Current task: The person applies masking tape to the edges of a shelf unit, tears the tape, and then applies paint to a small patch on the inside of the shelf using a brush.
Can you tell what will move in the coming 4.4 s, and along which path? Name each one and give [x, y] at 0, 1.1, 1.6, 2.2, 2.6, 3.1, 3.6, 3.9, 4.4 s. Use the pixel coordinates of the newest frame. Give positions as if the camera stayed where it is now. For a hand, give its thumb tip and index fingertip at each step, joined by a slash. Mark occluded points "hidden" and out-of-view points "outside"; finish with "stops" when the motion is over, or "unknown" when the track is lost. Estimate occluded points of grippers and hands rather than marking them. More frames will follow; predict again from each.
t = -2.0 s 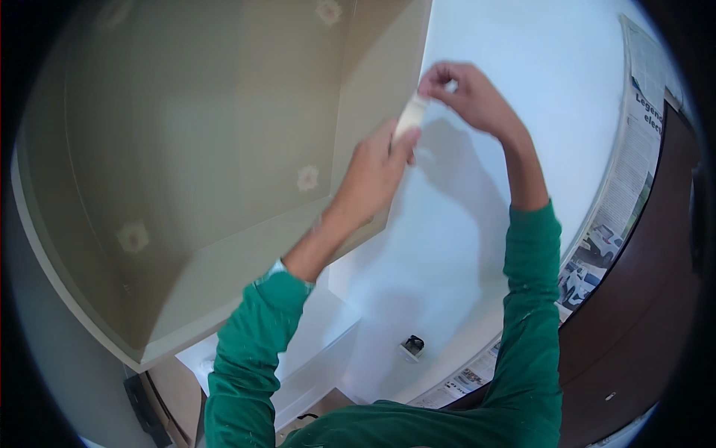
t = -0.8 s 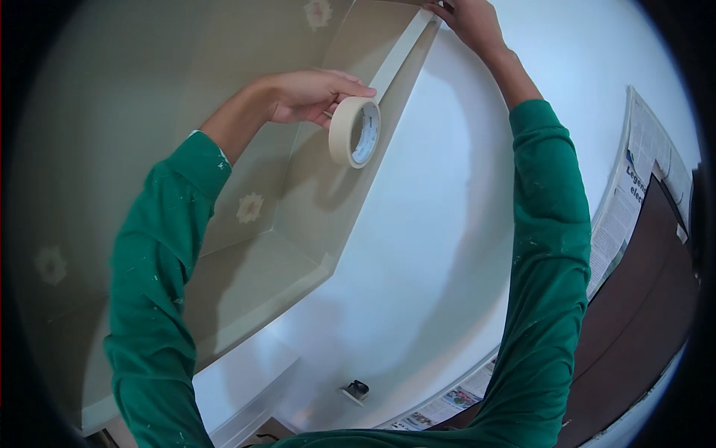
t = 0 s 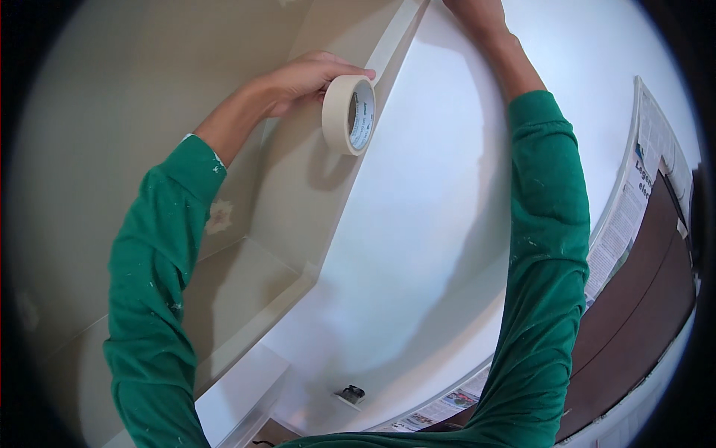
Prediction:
roll of masking tape: [349, 115] [357, 116] [363, 116] [366, 117] [365, 118] [371, 112] stops
left hand: [374, 76]/[361, 91] [376, 76]/[345, 87] [379, 78]/[347, 87] [382, 81]/[350, 86] [382, 81]/[350, 87] stops
right hand: outside outside outside outside [452, 5]/outside [452, 6]/outside [450, 7]/outside [449, 6]/outside [425, 62]/[395, 39]

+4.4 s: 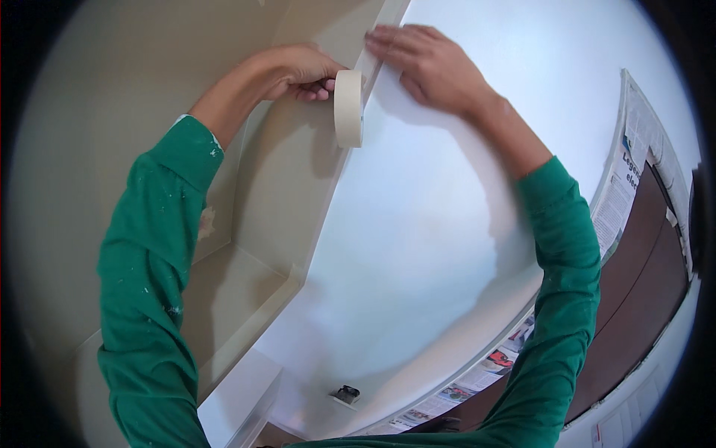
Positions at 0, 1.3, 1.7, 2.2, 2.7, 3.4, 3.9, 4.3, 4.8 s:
roll of masking tape: [349, 109] [345, 110] [304, 217] [301, 218] [311, 206] stops
left hand: [362, 77]/[337, 85] [348, 75]/[355, 112] [309, 169]/[306, 197] [320, 177]/[309, 188] [325, 175]/[295, 183] [330, 177]/[306, 186] stops
right hand: [408, 57]/[377, 34] [393, 80]/[373, 70] stops

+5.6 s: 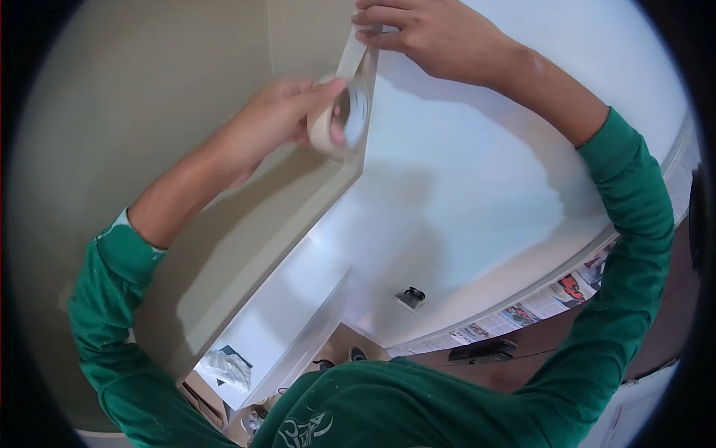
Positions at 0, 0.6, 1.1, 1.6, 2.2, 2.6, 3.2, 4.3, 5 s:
roll of masking tape: [338, 116] [337, 203] [343, 187] [343, 179] [352, 175] stops
left hand: [341, 83]/[348, 120] [346, 158]/[336, 173] [354, 146]/[343, 166] [354, 142]/[342, 157] [358, 140]/[343, 154] [356, 141]/[342, 151] [358, 143]/[342, 153] [352, 145]/[340, 156] [354, 144]/[336, 152]
right hand: [399, 43]/[373, 32] [395, 37]/[374, 30] [394, 33]/[376, 29] [395, 30]/[377, 28] [394, 30]/[377, 27] [396, 28]/[374, 24] [402, 42]/[378, 40] [393, 32]/[372, 28] [401, 33]/[372, 31]

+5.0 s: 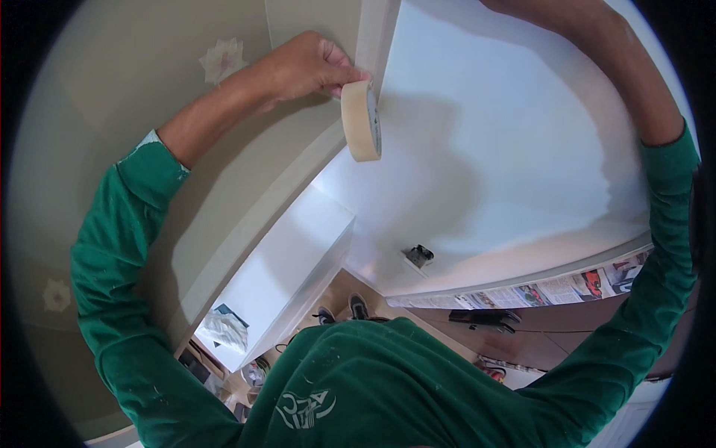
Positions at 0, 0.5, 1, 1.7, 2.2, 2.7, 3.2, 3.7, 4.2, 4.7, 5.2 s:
roll of masking tape: [361, 121] [364, 118] [367, 124] [343, 147] [340, 136] [350, 157] [345, 159] [319, 204] [389, 270] [412, 273] [431, 282]
left hand: [368, 81]/[345, 89] [372, 77]/[351, 88] [380, 83]/[374, 100] [357, 99]/[353, 122] [346, 97]/[347, 117] [356, 102]/[353, 104] [361, 98]/[360, 105] [355, 94]/[354, 106] [368, 90]/[359, 105] [370, 90]/[357, 105] [374, 90]/[345, 109]
right hand: outside [397, 72]/[390, 61] [402, 77]/[404, 69] [386, 79]/[379, 68] [360, 109]/[355, 117] [359, 109]/[350, 122] [356, 111]/[356, 123] [332, 143]/[340, 148] [399, 242]/[406, 244] [424, 253]/[430, 252] [441, 261]/[445, 257]

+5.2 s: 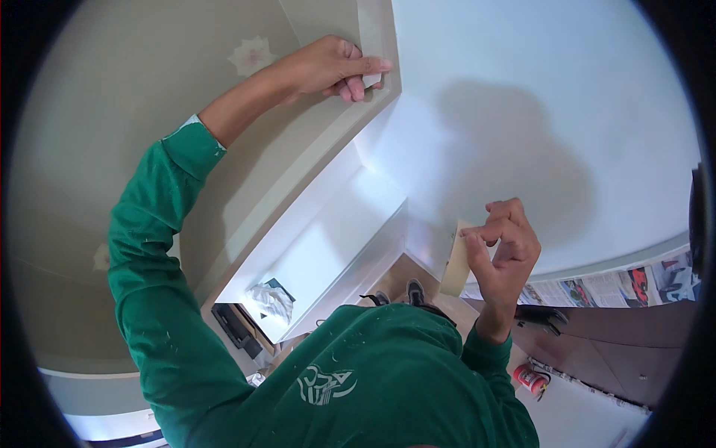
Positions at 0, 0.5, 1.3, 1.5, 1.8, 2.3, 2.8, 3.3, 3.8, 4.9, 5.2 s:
roll of masking tape: [455, 260] [467, 260] [471, 256] [467, 253] [464, 253] [466, 258] [465, 261] [464, 263] [468, 261] [463, 256] [458, 251]
left hand: [391, 66]/[369, 88] [378, 68]/[364, 92] [383, 68]/[365, 93] [382, 71]/[355, 95] [389, 79]/[369, 92] [388, 74]/[365, 89] [383, 77]/[358, 92] [388, 74]/[365, 89] [386, 76]/[361, 91] [380, 71]/[349, 72] [390, 60]/outside

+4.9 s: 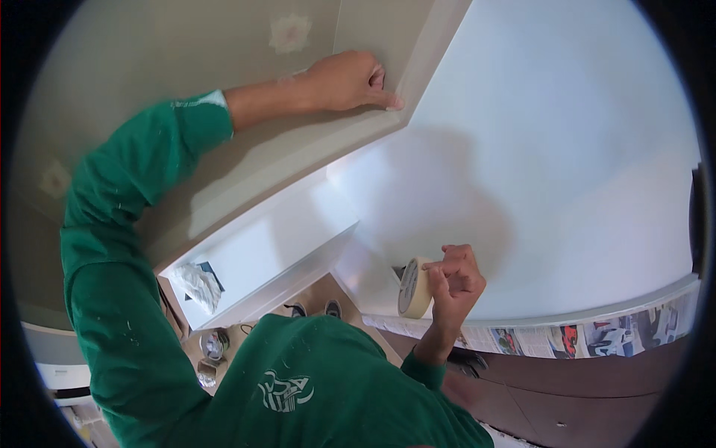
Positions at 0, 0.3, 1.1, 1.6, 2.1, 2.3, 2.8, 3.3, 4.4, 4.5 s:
roll of masking tape: [415, 288] [411, 282] [411, 262] [326, 243] [272, 240] [274, 243] [276, 236] [276, 236] hidden hidden
left hand: [398, 101]/[368, 90] [418, 97]/[412, 27] [459, 143]/[414, 74] [327, 317]/[322, 285] [215, 376]/[199, 372] [229, 410]/[216, 412] [218, 429]/[210, 431] outside/[233, 441] [221, 382]/[229, 383] [220, 383]/[227, 383]
right hand: [429, 268]/[432, 268] [424, 263]/[427, 264] [425, 246]/[426, 241] [315, 237]/[315, 232] [271, 252]/[257, 235] [271, 256]/[256, 232] [242, 356]/[230, 352] [221, 348]/[220, 347] [248, 306]/[251, 304] [249, 305]/[252, 301]

